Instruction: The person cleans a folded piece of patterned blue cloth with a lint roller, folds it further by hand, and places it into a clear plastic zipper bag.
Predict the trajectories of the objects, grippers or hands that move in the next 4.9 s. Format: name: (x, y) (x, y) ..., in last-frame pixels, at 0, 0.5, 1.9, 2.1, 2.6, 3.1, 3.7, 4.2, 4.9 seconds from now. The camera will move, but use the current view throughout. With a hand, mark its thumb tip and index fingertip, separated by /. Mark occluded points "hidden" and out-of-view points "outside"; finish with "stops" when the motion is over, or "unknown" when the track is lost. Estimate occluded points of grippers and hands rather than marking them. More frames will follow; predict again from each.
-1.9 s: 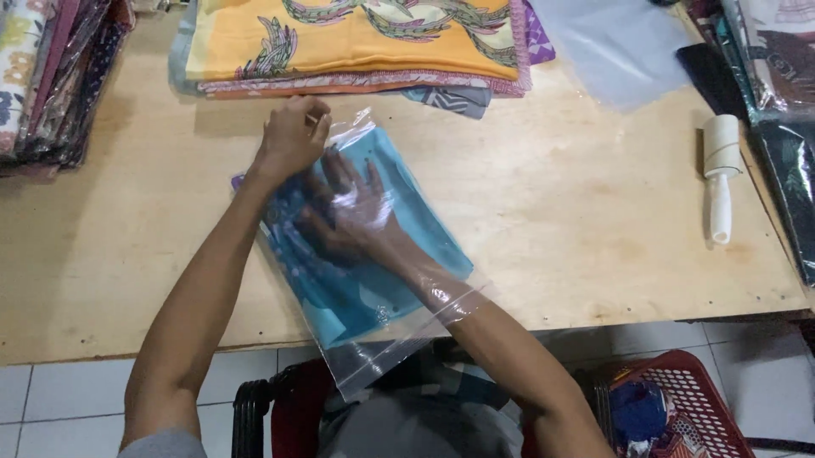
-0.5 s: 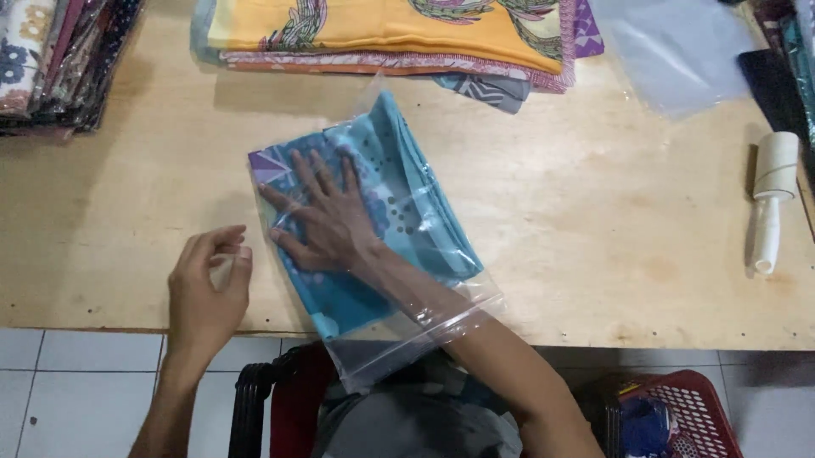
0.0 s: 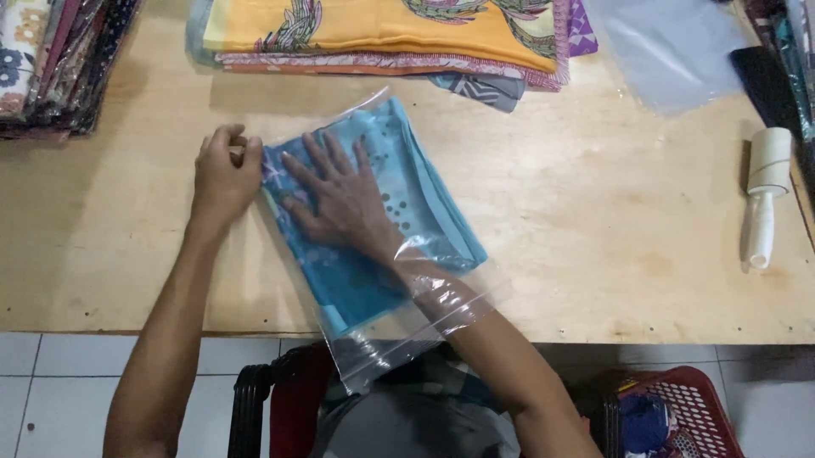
left hand: (255, 142)/(241, 131) (240, 130)/(247, 131) (260, 136)/(249, 136) (253, 135)/(249, 137) (256, 140)/(248, 138) (257, 139)/(251, 137) (257, 138)/(250, 137) (256, 136)/(250, 134) (249, 135)/(245, 132)
right hand: (281, 203)/(279, 153) (269, 201)/(263, 160) (315, 166)/(334, 124) (309, 169)/(326, 126) (328, 155)/(331, 139) (314, 155)/(343, 121) (325, 152)/(352, 112) (323, 150)/(335, 113) (291, 183)/(292, 135)

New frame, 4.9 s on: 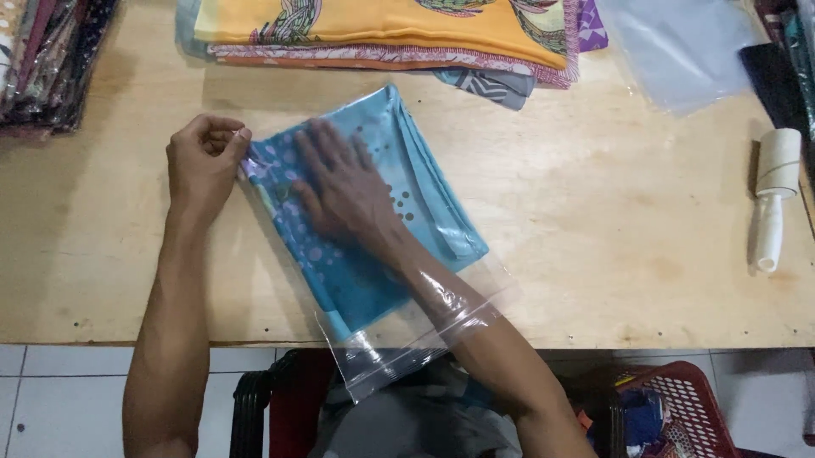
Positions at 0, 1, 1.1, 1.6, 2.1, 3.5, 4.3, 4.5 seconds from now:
folded blue patterned cloth: (364, 207) (358, 209) (359, 210) (355, 211) (355, 209) (351, 197) (343, 184) (348, 172)
clear plastic zipper bag: (373, 235) (366, 237) (366, 238) (362, 239) (362, 237) (358, 223) (351, 208) (355, 196)
left hand: (245, 133)/(240, 130) (213, 131)/(220, 137) (214, 130)/(220, 138) (219, 132)/(225, 143) (229, 133)/(234, 140) (244, 135)/(240, 134) (385, 226)/(360, 195) (350, 140)/(319, 118)
right hand: (291, 185)/(292, 133) (267, 195)/(245, 153) (262, 200)/(245, 157) (260, 203)/(244, 155) (254, 199)/(242, 156) (312, 171)/(324, 128) (341, 138)/(358, 116) (375, 117)/(361, 102)

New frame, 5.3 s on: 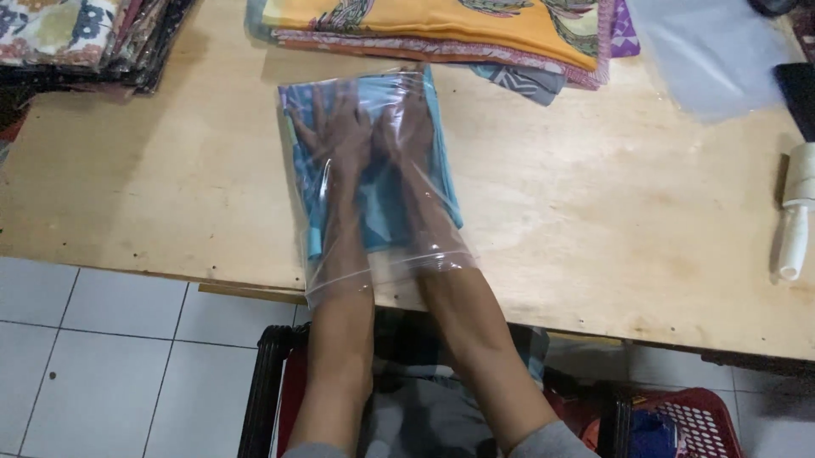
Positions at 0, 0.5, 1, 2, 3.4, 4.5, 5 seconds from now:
folded blue patterned cloth: (371, 163) (368, 171) (365, 171) (364, 163) (355, 168) (361, 164) (359, 175)
clear plastic zipper bag: (374, 184) (372, 194) (369, 194) (370, 187) (358, 193) (364, 188) (362, 198)
left hand: (363, 107)/(350, 79) (342, 120)/(326, 95) (339, 126)/(320, 86) (340, 107)/(307, 84) (340, 114)/(292, 92) (340, 156)/(312, 126) (355, 199)/(324, 170)
right hand: (395, 103)/(427, 61) (372, 112)/(385, 110) (382, 115)/(396, 73) (367, 102)/(393, 82) (405, 92)/(403, 95) (384, 169)/(389, 154) (377, 221)/(388, 177)

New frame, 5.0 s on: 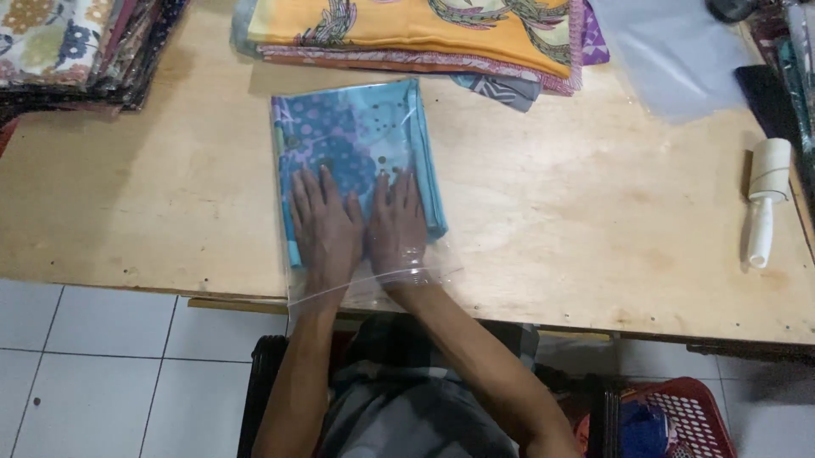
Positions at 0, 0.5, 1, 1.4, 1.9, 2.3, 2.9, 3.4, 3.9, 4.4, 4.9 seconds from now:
left hand: (354, 195)/(323, 168) (371, 202)/(325, 170) (373, 234)/(350, 193) (368, 327)/(367, 285) (348, 110)/(328, 92) (342, 97)/(332, 79) (351, 104)/(333, 77) (356, 106)/(334, 76) (361, 106)/(333, 77) (369, 105)/(332, 75) (358, 103)/(332, 76)
right hand: (376, 216)/(385, 173) (411, 275)/(415, 234) (403, 276)/(402, 244) (398, 335)/(413, 294) (362, 125)/(374, 119) (362, 108)/(377, 84) (365, 114)/(379, 85) (369, 118)/(380, 86) (372, 119)/(379, 86) stops

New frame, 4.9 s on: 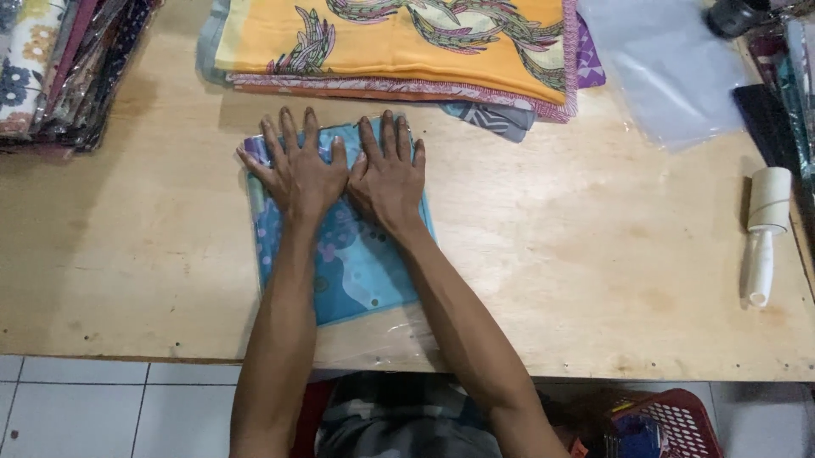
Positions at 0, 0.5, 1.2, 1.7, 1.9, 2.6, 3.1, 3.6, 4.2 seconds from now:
folded blue patterned cloth: (340, 221) (339, 218) (339, 225) (440, 205) (441, 204) (438, 206) stops
clear plastic zipper bag: (343, 246) (341, 244) (345, 251) (438, 232) (439, 232) (436, 233) stops
left hand: (339, 138)/(310, 108) (315, 138)/(288, 112) (278, 173)/(251, 171) (381, 144)/(355, 127) (409, 129)/(388, 102) (445, 146)/(441, 107) (444, 148)/(438, 110) (422, 129)/(407, 98) (414, 132)/(400, 97)
right hand: (362, 156)/(363, 118) (364, 153)/(364, 116) (390, 151)/(411, 147) (505, 145)/(525, 143) (493, 132)/(515, 120) (449, 137)/(462, 100) (449, 137)/(460, 104) (451, 135)/(464, 103) (465, 135)/(494, 106)

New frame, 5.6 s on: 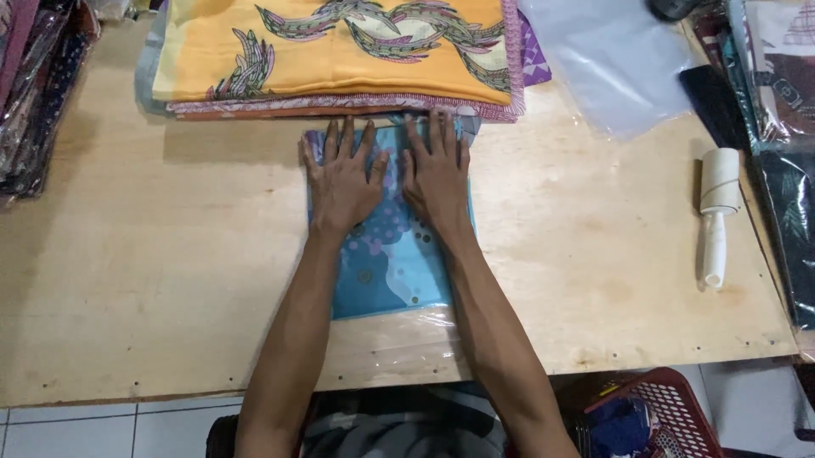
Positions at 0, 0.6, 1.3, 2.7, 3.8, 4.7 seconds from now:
left hand: (386, 154)/(374, 124) (360, 146)/(343, 124) (387, 288)/(361, 236) (404, 226)/(379, 186) (400, 184)/(396, 136) (402, 172)/(390, 130)
right hand: (405, 153)/(409, 117) (409, 153)/(428, 114) (430, 293)/(440, 248) (422, 212)/(430, 186) (407, 165)/(410, 133) (428, 156)/(430, 122)

